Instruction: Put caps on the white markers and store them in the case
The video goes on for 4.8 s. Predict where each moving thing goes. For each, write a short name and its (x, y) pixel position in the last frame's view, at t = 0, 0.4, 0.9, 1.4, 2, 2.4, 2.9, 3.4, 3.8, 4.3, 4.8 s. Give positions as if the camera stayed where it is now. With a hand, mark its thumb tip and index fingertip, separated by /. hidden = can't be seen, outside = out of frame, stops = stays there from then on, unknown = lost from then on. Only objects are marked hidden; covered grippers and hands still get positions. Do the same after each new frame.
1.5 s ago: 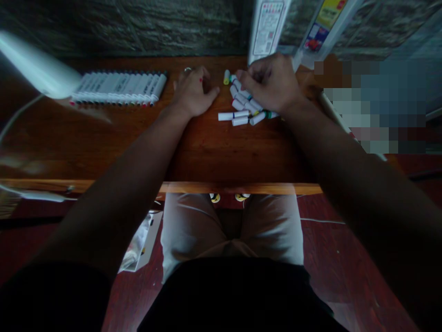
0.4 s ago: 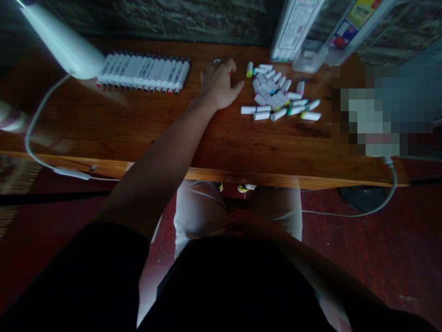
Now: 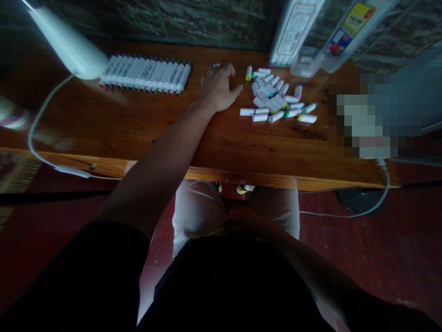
white dual-tip marker: (184, 77) (184, 77) (184, 77) (184, 77) (205, 77) (222, 78) (239, 74) (256, 80) (263, 84) (264, 90) (267, 88)
left hand: (240, 87)/(237, 77) (245, 87)/(240, 77) (240, 88)/(238, 77) (240, 87)/(236, 79) (200, 69)/(199, 68) (235, 55)/(229, 59) (256, 45)/(253, 60) (269, 59)/(259, 66) (271, 66)/(258, 74) (270, 84)/(262, 82) (271, 82)/(267, 78)
right hand: (227, 227)/(222, 229) (229, 186)/(227, 188) (238, 177)/(236, 185) (253, 210)/(257, 217) (280, 48)/(277, 81) (259, 89)/(261, 95) (247, 113)/(247, 111) (264, 78)/(256, 77) (273, 70)/(265, 75) (274, 74)/(264, 81) (279, 68)/(264, 76)

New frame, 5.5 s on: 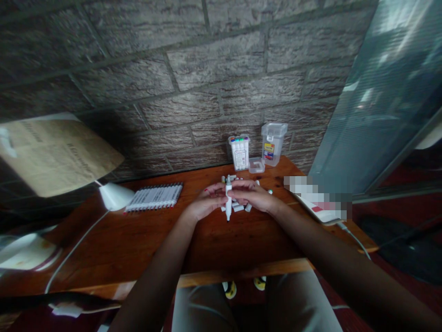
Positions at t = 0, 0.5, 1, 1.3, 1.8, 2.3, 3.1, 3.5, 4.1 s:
white dual-tip marker: (229, 199) (230, 192) stops
right hand: (228, 194)/(225, 192) (231, 185)/(227, 185) (230, 187)/(227, 186) (231, 185)/(229, 186) (233, 184)/(229, 184) (231, 187)/(227, 188) stops

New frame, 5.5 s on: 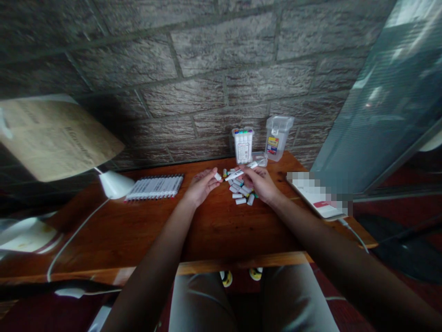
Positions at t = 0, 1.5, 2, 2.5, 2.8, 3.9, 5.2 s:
white dual-tip marker: (242, 172) (246, 172) (241, 177) (256, 166) (256, 161) (238, 177) (249, 171)
white marker cap: (218, 177) (217, 177) (218, 178) (213, 175) (215, 176) (211, 178) (206, 173)
left hand: (220, 170)/(216, 173) (219, 169)/(215, 175) (220, 170)/(217, 177) (214, 166)/(212, 172) (216, 168)/(215, 171) (216, 169)/(209, 180) (208, 163)/(203, 177)
right hand: (240, 166)/(238, 176) (239, 170)/(235, 173) (232, 180)/(226, 178) (246, 165)/(248, 173) (244, 163)/(244, 170) (233, 175)/(231, 170) (238, 171)/(236, 169)

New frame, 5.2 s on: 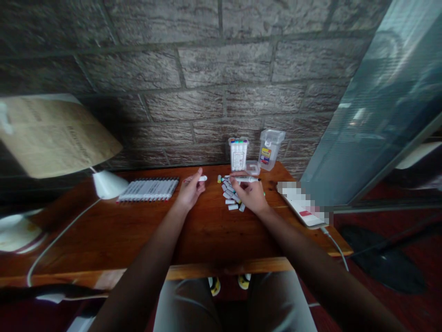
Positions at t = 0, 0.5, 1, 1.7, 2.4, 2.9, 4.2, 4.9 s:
white dual-tip marker: (242, 179) (233, 187) (240, 181) (232, 187) (241, 181) (232, 188) (235, 177) (239, 176)
white marker cap: (202, 178) (210, 184) (206, 181) (209, 181) (205, 180) (210, 183) (211, 187) (221, 184)
left hand: (204, 169)/(199, 182) (213, 174)/(207, 191) (209, 169)/(202, 186) (212, 172)/(207, 187) (208, 169)/(202, 185) (214, 174)/(208, 187) (215, 175)/(211, 187) (222, 186)/(219, 182)
right hand: (232, 178)/(231, 176) (222, 189)/(218, 184) (229, 182)/(228, 179) (221, 190)/(217, 183) (226, 182)/(225, 182) (221, 190)/(217, 183) (236, 182)/(234, 161) (234, 176)/(245, 176)

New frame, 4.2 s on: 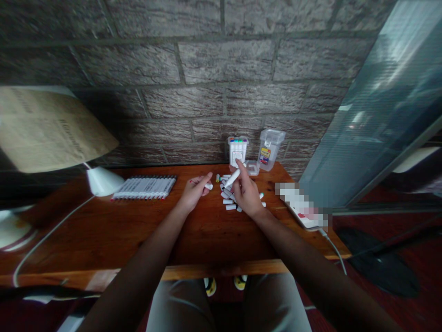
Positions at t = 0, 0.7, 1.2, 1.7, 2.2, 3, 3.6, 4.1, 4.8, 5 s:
white dual-tip marker: (233, 177) (238, 176) (241, 179) (241, 182) (242, 184) (236, 187) (224, 205) (225, 205) (243, 184) (243, 182)
white marker cap: (209, 186) (219, 184) (220, 186) (218, 187) (221, 186) (219, 186) (218, 184) (218, 185) (219, 188) (220, 189)
left hand: (213, 174)/(209, 187) (220, 185)/(217, 181) (223, 191)/(221, 182) (221, 184)/(220, 183) (223, 187)/(224, 183) (223, 191)/(223, 184) (222, 189)/(221, 184) (222, 189)/(221, 182) (224, 194)/(222, 187) (225, 196)/(223, 188)
right hand: (234, 182)/(233, 160) (233, 176)/(244, 176) (243, 176)/(241, 174) (242, 178)/(239, 173) (239, 168)/(237, 175) (232, 185)/(231, 182) (231, 203)/(232, 203) (231, 201)/(233, 201) (244, 177)/(244, 175) (246, 176)/(245, 174)

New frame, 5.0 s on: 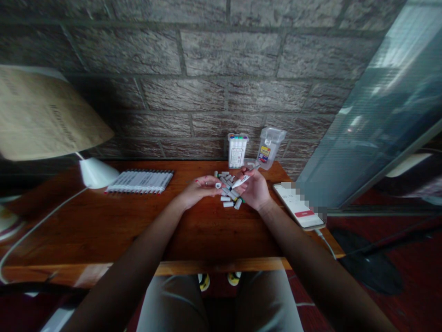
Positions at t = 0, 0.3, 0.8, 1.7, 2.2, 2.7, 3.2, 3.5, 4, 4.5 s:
white dual-tip marker: (242, 180) (240, 180) (239, 180) (238, 167) (236, 168) (240, 167) (241, 165) (236, 167) (238, 167) (240, 166)
white marker cap: (218, 185) (220, 187) (221, 189) (218, 179) (218, 180) (219, 180) (219, 179) (218, 176) (218, 177) (220, 180)
left hand: (223, 192)/(222, 185) (224, 194)/(223, 187) (225, 196)/(224, 188) (221, 184)/(220, 179) (222, 185)/(219, 181) (220, 184)/(220, 181) (220, 180)/(222, 182) (219, 178)/(222, 180) (219, 177)/(224, 184) (221, 181)/(223, 185)
right hand: (245, 174)/(244, 171) (242, 175)/(242, 172) (242, 176)/(242, 173) (234, 153)/(234, 159) (231, 156)/(231, 163) (237, 153)/(235, 162) (235, 154)/(235, 163) (233, 154)/(233, 164) (236, 154)/(235, 163) (237, 152)/(236, 163)

